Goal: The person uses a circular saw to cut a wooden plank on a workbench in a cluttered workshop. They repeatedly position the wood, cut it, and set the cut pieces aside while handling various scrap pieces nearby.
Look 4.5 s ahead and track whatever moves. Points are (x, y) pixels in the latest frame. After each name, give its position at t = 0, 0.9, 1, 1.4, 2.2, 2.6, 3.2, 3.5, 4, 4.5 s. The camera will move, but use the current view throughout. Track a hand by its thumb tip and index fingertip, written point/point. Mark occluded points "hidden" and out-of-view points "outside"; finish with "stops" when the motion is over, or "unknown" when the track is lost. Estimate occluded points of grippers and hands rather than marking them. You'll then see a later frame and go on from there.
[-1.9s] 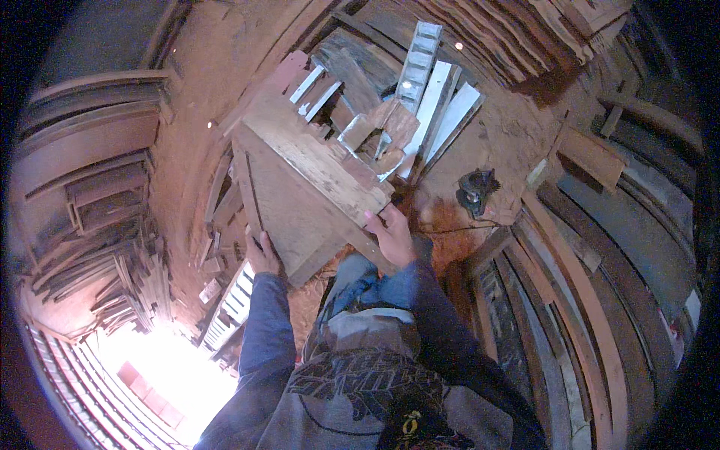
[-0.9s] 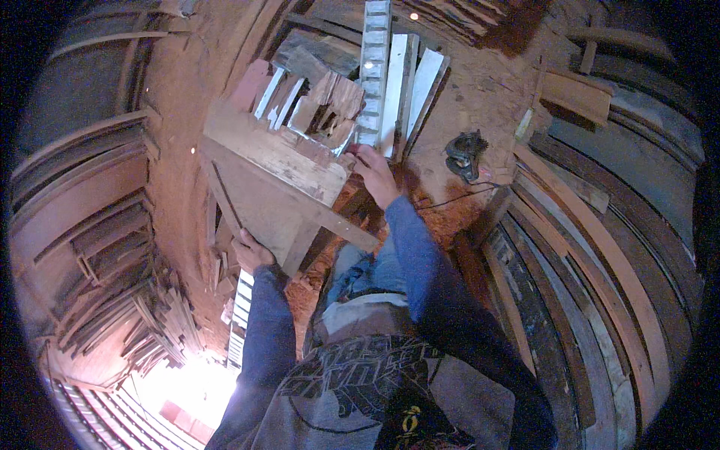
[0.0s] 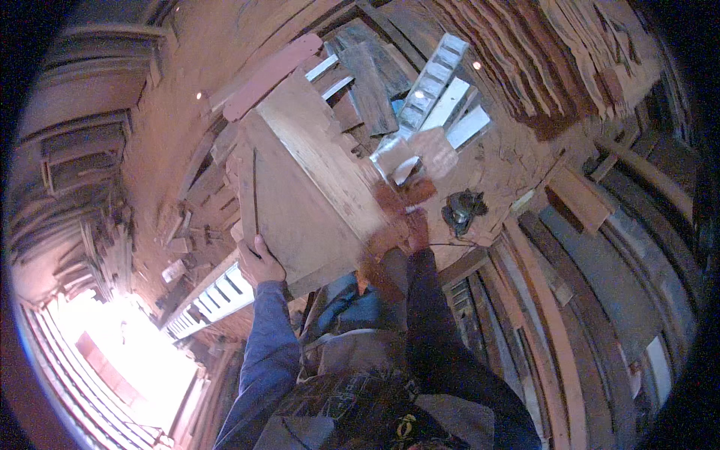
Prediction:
triangular wooden saw guide: (306, 191) (325, 194) (325, 194) (307, 207) (219, 238) (215, 263) (309, 191) (321, 191) (311, 190) (308, 199)
circular saw: (462, 211) hidden hidden hidden (470, 206) (469, 208) (473, 269) (476, 296) (427, 281) (430, 263)
left hand: (257, 236)/(245, 239) (265, 252)/(250, 254) (266, 253)/(249, 254) (253, 252)/(236, 255) (228, 243)/(226, 243) (231, 245)/(228, 244) (254, 233)/(244, 232) (262, 228)/(246, 231) (266, 226)/(252, 228) (267, 226)/(255, 227)
right hand: (397, 230)/(402, 207) (417, 249)/(421, 236) (418, 251)/(422, 239) (411, 250)/(416, 237) (438, 222)/(447, 213) (445, 223)/(454, 213) (469, 292)/(481, 274) (463, 340)/(475, 326) (424, 329)/(434, 318) (425, 313)/(433, 310)

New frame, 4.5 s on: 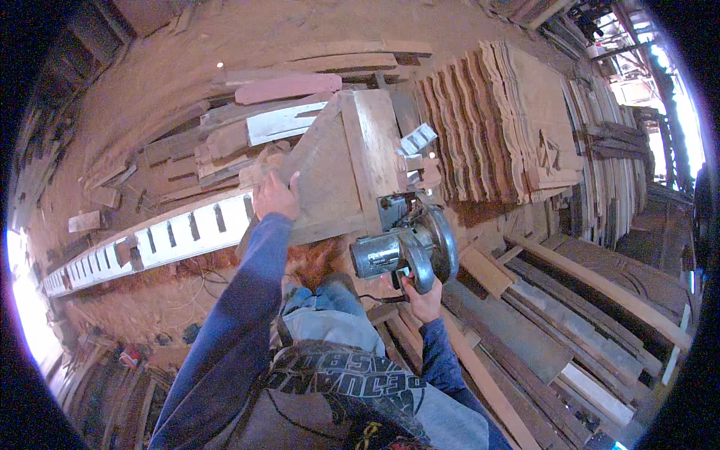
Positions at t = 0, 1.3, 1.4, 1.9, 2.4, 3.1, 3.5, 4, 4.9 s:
triangular wooden saw guide: (341, 169) (341, 167) (342, 167) (340, 167) (339, 169) (337, 167) (336, 166) (337, 163) (313, 167)
circular saw: (407, 245) (407, 229) (407, 229) (407, 225) (406, 222) (404, 214) (402, 204) (403, 196) (385, 184)
right hand: (403, 281)/(410, 277) (402, 265)/(407, 263) (402, 264)/(407, 262) (400, 260)/(407, 257) (399, 257)/(408, 253) (402, 249)/(408, 245) (400, 240)/(407, 237) (399, 230)/(405, 225) (370, 215)/(377, 205)

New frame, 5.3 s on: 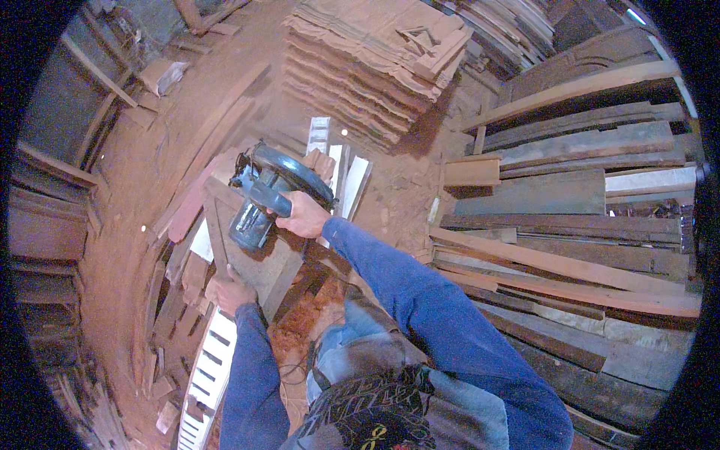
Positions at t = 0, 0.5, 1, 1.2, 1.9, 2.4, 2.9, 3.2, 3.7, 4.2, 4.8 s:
triangular wooden saw guide: (245, 250) (250, 251) (241, 223) (243, 216) (251, 232) (217, 272) (190, 292) (207, 316) (243, 261) (256, 233) (257, 232)
circular saw: (273, 193) (268, 192) (299, 210) (327, 224) (432, 235) (411, 213) (410, 212) (405, 225) (394, 235) stops
short wooden offcut block: hidden hidden hidden hidden hidden hidden hidden hidden (310, 219) (320, 179) (327, 191)
left hand: (229, 266)/(220, 280) (231, 266)/(220, 278) (223, 257)/(215, 273) (217, 251)/(208, 267) (219, 261)/(208, 277) (201, 284)/(191, 291) (194, 296)/(185, 302) (192, 289)/(184, 295) (212, 278)/(201, 282) (222, 265)/(210, 274) (221, 264)/(210, 277)
right hand: (278, 224)/(275, 212) (275, 217)/(274, 207) (320, 238)/(312, 225) (359, 254)/(351, 239) (418, 255)/(421, 248) (399, 235)/(403, 230) (394, 232)/(398, 228) (389, 247)/(393, 244) (335, 202)/(329, 204) (321, 152)/(319, 158) (334, 172)/(320, 181)

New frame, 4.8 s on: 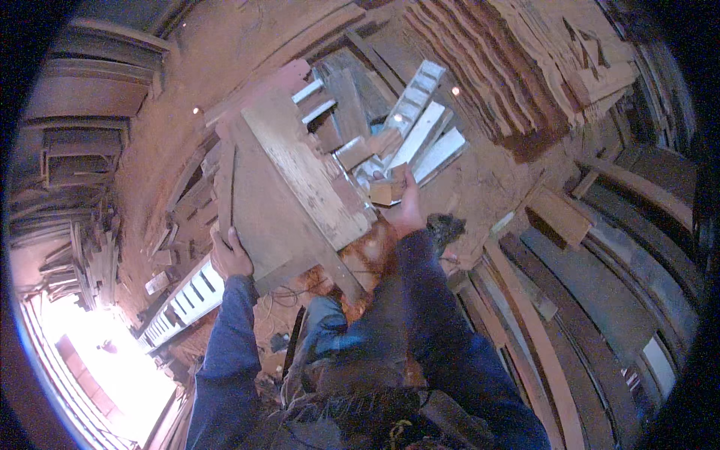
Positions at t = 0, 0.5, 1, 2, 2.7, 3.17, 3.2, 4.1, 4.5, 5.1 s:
triangular wooden saw guide: (287, 197) (283, 197) (277, 197) (271, 209) (271, 205) (292, 185) (293, 182) (455, 294) (442, 302) (425, 313)
long white slotted plank: (193, 295) (193, 295) (193, 295) (193, 295) (193, 295) (193, 295) (193, 295) (186, 309) (198, 300) (204, 292)
short wooden offcut block: (388, 189) (395, 168) hidden hidden hidden hidden hidden hidden hidden hidden
left hand: (231, 229)/(219, 231) (228, 228)/(216, 227) (227, 229)/(215, 228) (226, 230)/(211, 233) (227, 227)/(218, 226) (239, 221)/(227, 222) (240, 220)/(228, 221) (205, 319)/(174, 310) (200, 315)/(177, 293) (207, 313)/(180, 287)
right hand: (409, 166)/(387, 166) (416, 145)/(419, 148) (359, 130)/(393, 127) (383, 137)/(391, 138) (361, 248)/(350, 255) (327, 260)/(332, 264) (329, 257)/(334, 262) (448, 333)/(448, 335) (453, 328)/(454, 326) (433, 327)/(428, 330)

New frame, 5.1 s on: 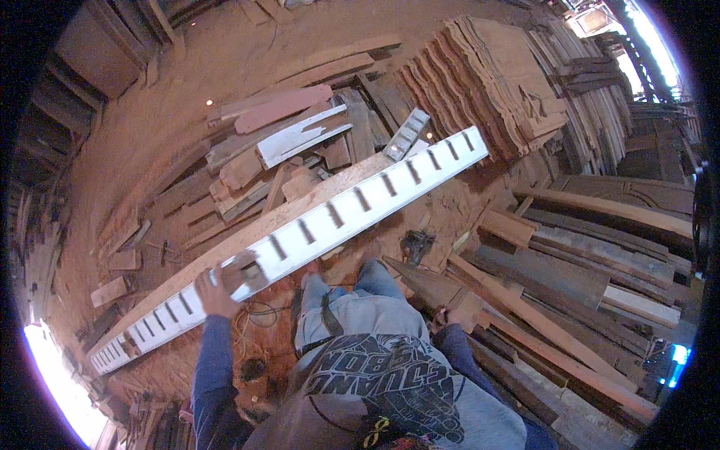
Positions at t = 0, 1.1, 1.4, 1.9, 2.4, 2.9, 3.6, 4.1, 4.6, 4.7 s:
triangular wooden saw guide: (439, 295) (406, 339) (410, 315) (392, 311) (394, 312) (395, 312) (401, 307) (362, 274) (263, 213) (260, 202)
long white slotted plank: (259, 264) (284, 237) (284, 235) (290, 236) (270, 217) (278, 207) (294, 221) (293, 218) (336, 204) (336, 204)
left hand: (240, 299)/(217, 262) (294, 255)/(271, 212) (292, 254)/(273, 210) (290, 262)/(275, 214) (271, 237)/(259, 203) (269, 230)/(260, 200) (284, 234)/(272, 200) (263, 235)/(256, 207) (215, 240)/(193, 220) (214, 233)/(193, 216)
right hand: (446, 306)/(444, 308) (398, 362)/(393, 370) (399, 356)/(397, 361) (385, 358)/(386, 360) (389, 356)/(387, 359) (385, 354)/(386, 352) (388, 354)/(390, 355) (368, 342)/(368, 336) (292, 255)/(291, 260) (329, 244)/(324, 247)

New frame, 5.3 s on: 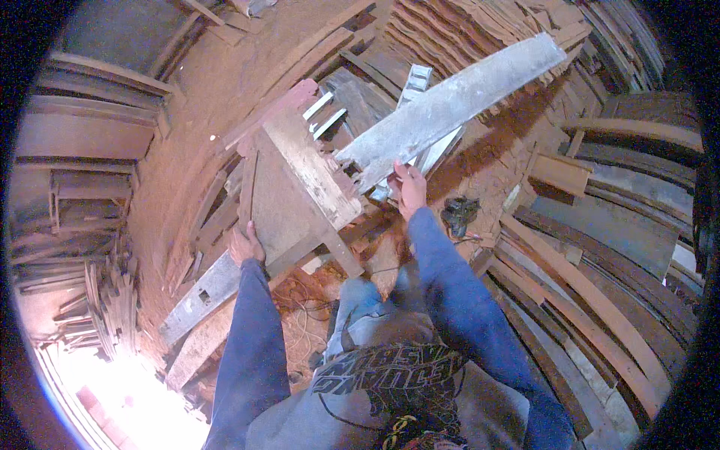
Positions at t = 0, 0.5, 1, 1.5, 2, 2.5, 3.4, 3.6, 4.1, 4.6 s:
triangular wooden saw guide: (295, 189) (292, 187) (294, 193) (294, 191) (295, 186) (302, 191) (304, 190) (305, 189) (310, 179) (310, 180)
long white slotted plank: (366, 160) (365, 142) (364, 143) (363, 141) (363, 148) (379, 158) (379, 154) (370, 150) (375, 143) (376, 141)
left hand: (251, 223)/(235, 227) (250, 215)/(236, 220) (249, 213)/(241, 223) (250, 214)/(240, 221) (252, 216)/(239, 219) (255, 221)/(238, 222) (257, 219)/(243, 224) (256, 216)/(245, 223) (258, 210)/(245, 213) (258, 207)/(247, 212)
right hand: (396, 162)/(395, 164) (377, 160)/(377, 154) (375, 166)/(373, 167) (381, 155)/(364, 155) (379, 171)/(371, 168) (380, 142)/(362, 138) (399, 156)/(382, 153) (398, 162)/(383, 158) (391, 163)/(377, 160) (388, 164)/(375, 162)

